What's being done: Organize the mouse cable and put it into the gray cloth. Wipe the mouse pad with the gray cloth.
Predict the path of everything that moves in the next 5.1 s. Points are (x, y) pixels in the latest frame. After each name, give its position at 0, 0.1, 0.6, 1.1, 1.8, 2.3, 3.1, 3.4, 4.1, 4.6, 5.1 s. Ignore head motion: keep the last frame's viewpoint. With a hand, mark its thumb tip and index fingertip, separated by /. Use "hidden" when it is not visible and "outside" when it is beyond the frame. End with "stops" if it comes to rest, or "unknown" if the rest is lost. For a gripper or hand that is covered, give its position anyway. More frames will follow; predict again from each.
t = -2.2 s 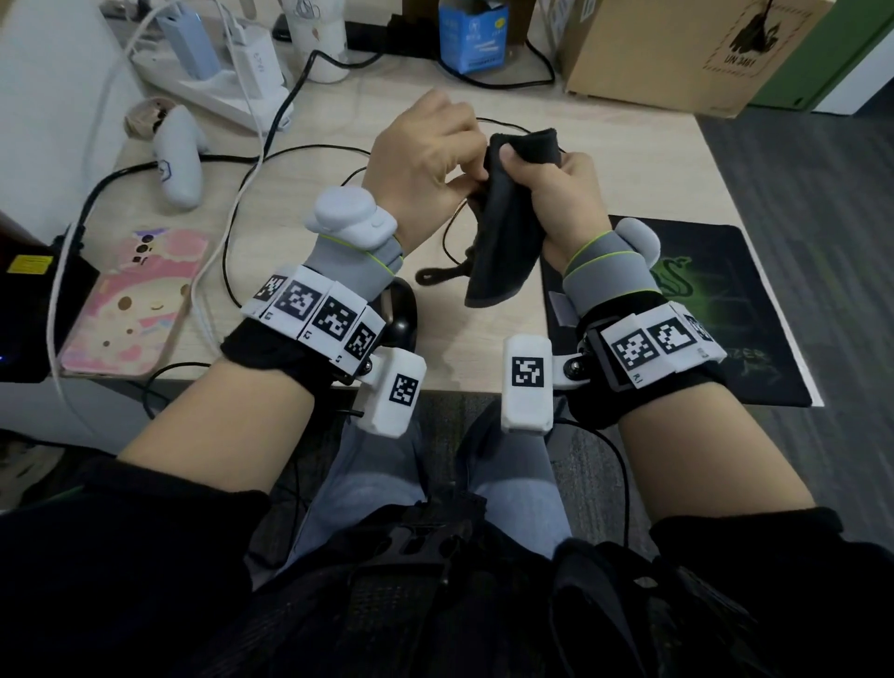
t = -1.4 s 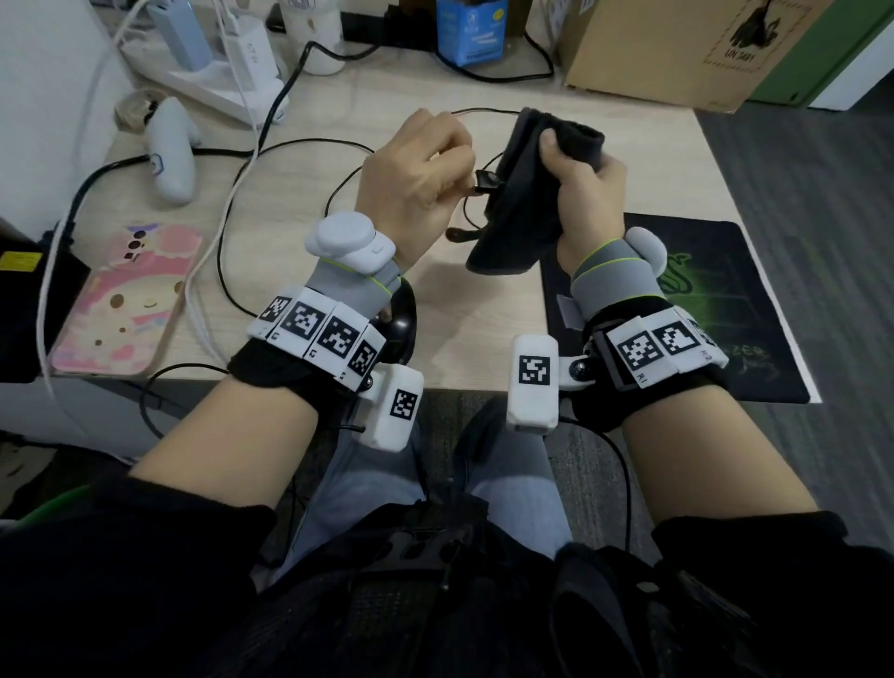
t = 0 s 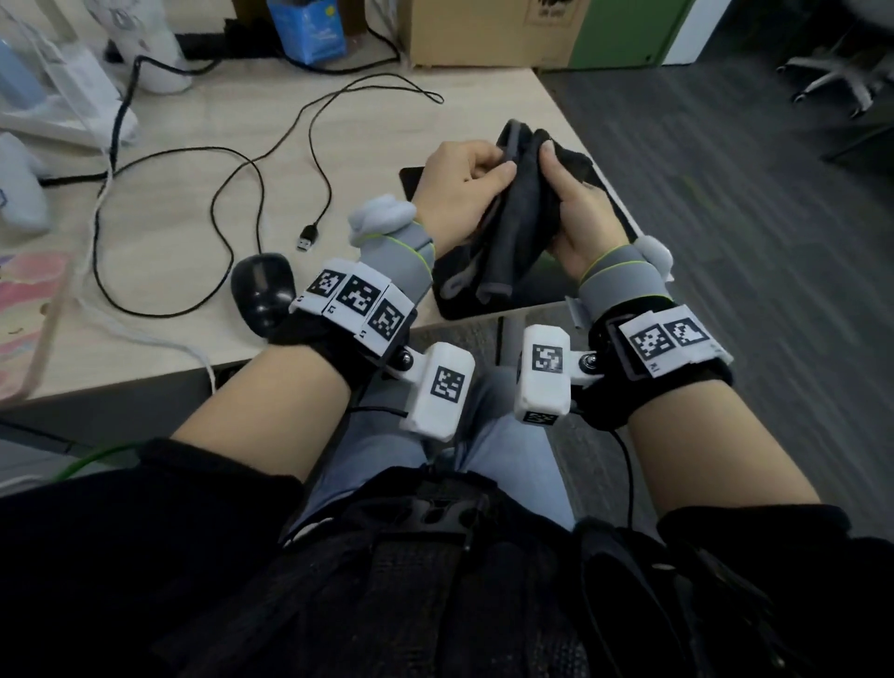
gray cloth: (514, 217) (530, 211) (530, 206) (548, 191) (539, 216) (543, 206) (496, 193) (467, 178) (461, 175) (458, 174) (451, 171)
left hand: (516, 166)/(521, 178) (527, 151)/(530, 166) (501, 156)/(498, 152) (573, 192)/(542, 181) (489, 142)/(507, 181) (502, 142)/(496, 156) (437, 228)/(405, 173) stops
right hand: (538, 145)/(518, 169) (574, 140)/(526, 177) (562, 169)/(550, 181) (576, 145)/(531, 160) (598, 154)/(575, 167) (583, 155)/(580, 168) (458, 232)/(461, 202) (438, 211)/(438, 185) (430, 203)/(435, 180) (424, 206)/(424, 183) (418, 198)/(423, 174)

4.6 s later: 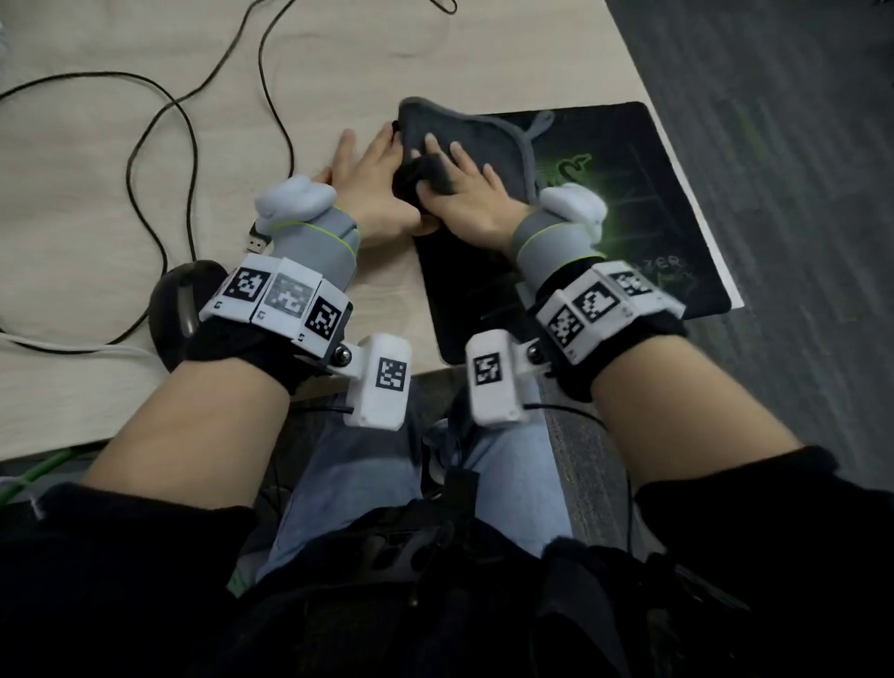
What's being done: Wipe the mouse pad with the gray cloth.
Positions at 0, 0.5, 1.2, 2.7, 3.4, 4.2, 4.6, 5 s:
gray cloth: (468, 144) (458, 136) (492, 133) (572, 143) (549, 151) (447, 156) (440, 179) (461, 240)
left hand: (429, 219)/(401, 129) (433, 221)/(395, 130) (433, 222)/(397, 134) (446, 143)/(440, 148) (435, 159)/(448, 153) (419, 270)/(397, 152) (419, 267)/(399, 155) (400, 257)/(419, 170)
right hand: (419, 192)/(420, 151) (411, 178)/(419, 136) (458, 165)/(473, 129) (530, 170)/(533, 143) (505, 177)/(514, 148) (401, 184)/(419, 164) (398, 213)/(414, 189) (417, 267)/(427, 255)

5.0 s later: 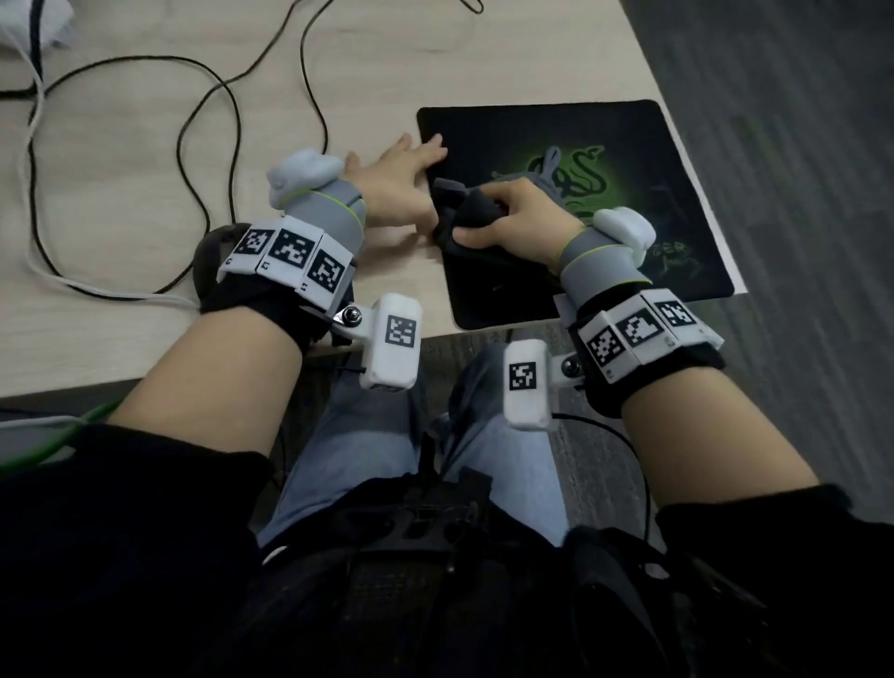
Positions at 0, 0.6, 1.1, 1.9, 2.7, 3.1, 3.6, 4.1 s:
gray cloth: (482, 212) (484, 225) (490, 235) (553, 231) (541, 244) (517, 234) (513, 186) (493, 199)
left hand: (424, 230)/(446, 151) (416, 185)/(450, 156) (441, 194)/(440, 154) (459, 226)/(442, 179) (462, 233)/(444, 180) (463, 234)/(445, 179) (471, 238)/(448, 184) (471, 243)/(444, 181)
right hand: (441, 236)/(450, 226) (455, 239)/(460, 231) (466, 256)/(471, 244) (521, 242)/(543, 226) (508, 261)/(531, 238) (491, 255)/(498, 240) (485, 210)/(505, 199) (471, 216)/(490, 203)

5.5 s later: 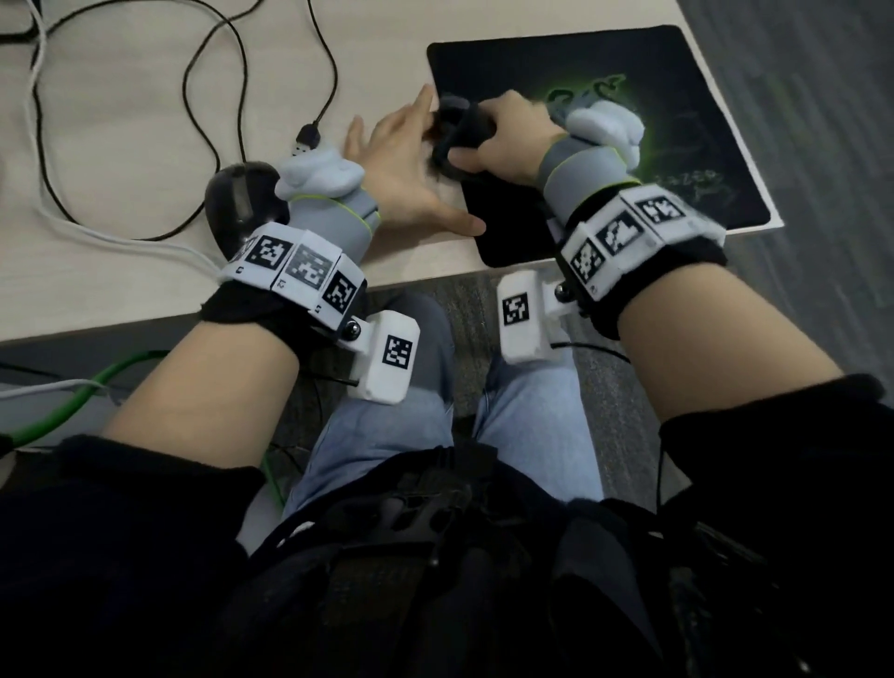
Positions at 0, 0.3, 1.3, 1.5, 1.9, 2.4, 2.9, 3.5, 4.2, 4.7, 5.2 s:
gray cloth: (468, 129) (482, 168) (518, 208) (608, 185) (536, 199) (632, 175) (655, 166) (602, 171) (660, 145) (661, 145) (693, 157)
left hand: (482, 225)/(422, 88) (494, 237)/(450, 94) (460, 181)/(459, 130) (481, 179)/(452, 127) (479, 180)/(454, 131) (554, 177)/(571, 110) (571, 192)/(566, 125) (538, 182)/(547, 116) (539, 180)/(546, 115) (537, 184)/(542, 120) (592, 120)/(581, 59)
right hand: (448, 151)/(465, 136) (455, 184)/(467, 173) (485, 230)/(498, 197) (573, 198)/(596, 178) (514, 216)/(526, 191) (605, 189)/(618, 172) (620, 174)/(633, 164) (570, 180)/(593, 165) (633, 154)/(664, 138) (622, 155)/(647, 138) (622, 172)/(625, 135)

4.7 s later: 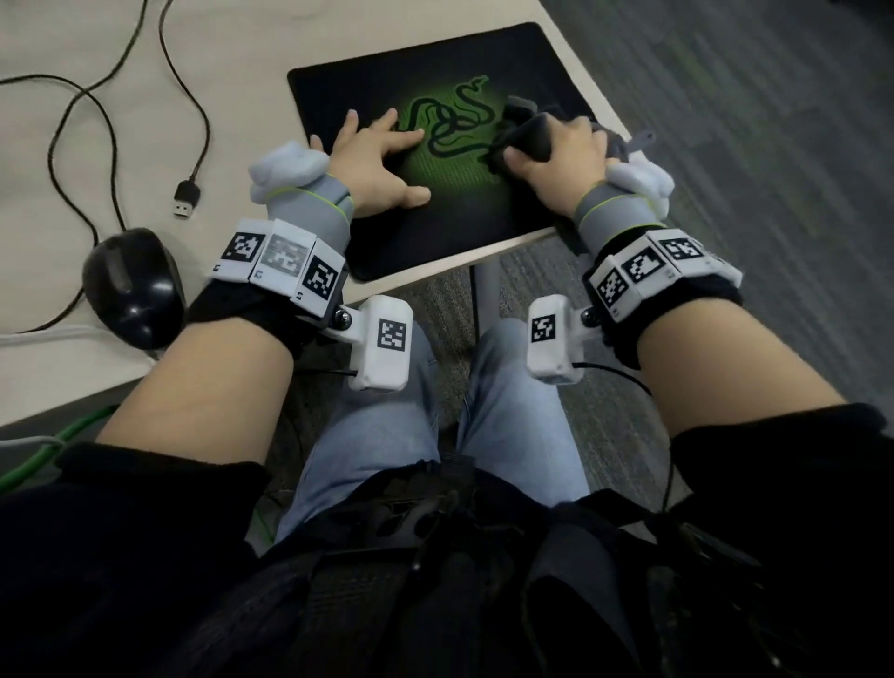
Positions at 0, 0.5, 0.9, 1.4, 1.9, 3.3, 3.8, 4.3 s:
gray cloth: (538, 136) (567, 142) (552, 68) (535, 69) (544, 76) (547, 32) (582, 117) (582, 104)
left hand: (427, 195)/(421, 132) (469, 124)/(448, 66) (471, 129)/(452, 71) (469, 131)/(451, 71) (472, 133)/(453, 75) (476, 127)/(447, 62) (486, 131)/(493, 78) (513, 169)/(504, 105)
right hand: (502, 152)/(526, 131) (505, 168)/(504, 132) (511, 99)/(524, 64) (514, 90)/(534, 95) (517, 104)/(532, 94) (514, 61)/(517, 28) (540, 143)/(545, 110) (549, 124)/(558, 87)

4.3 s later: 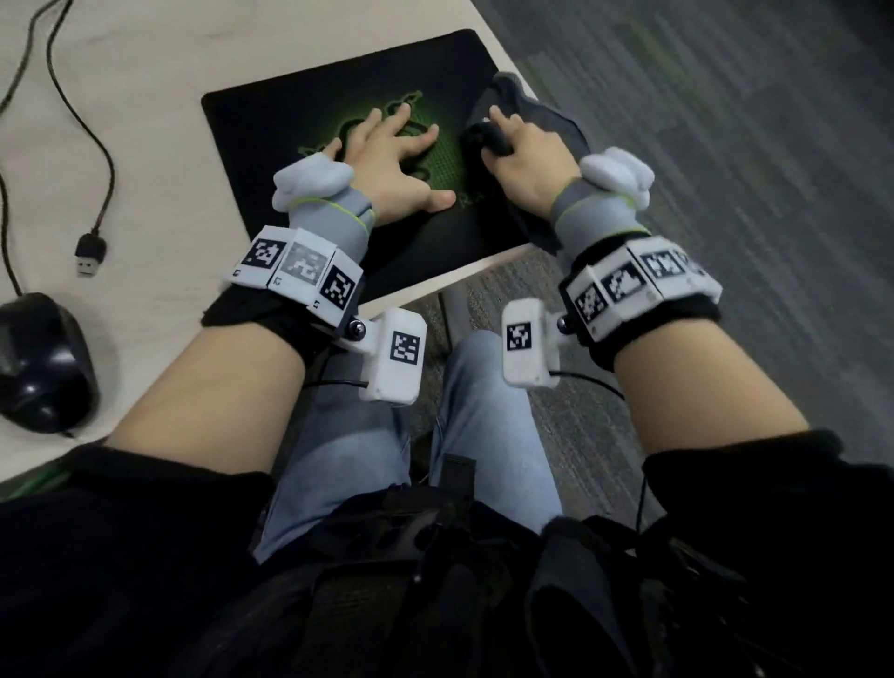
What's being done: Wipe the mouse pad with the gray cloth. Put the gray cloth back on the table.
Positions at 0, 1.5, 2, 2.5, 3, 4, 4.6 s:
gray cloth: (520, 123) (518, 160) (517, 164) (325, 275) (248, 140) outside outside
left hand: (453, 195)/(439, 125) (443, 197)/(434, 126) (364, 271)/(306, 158) (365, 290)/(304, 164) (240, 156)/(226, 125) outside outside
right hand: (487, 147)/(495, 105) (460, 190)/(458, 144) (460, 176)/(467, 139) (323, 233)/(307, 233) (292, 48)/(276, 61) outside outside

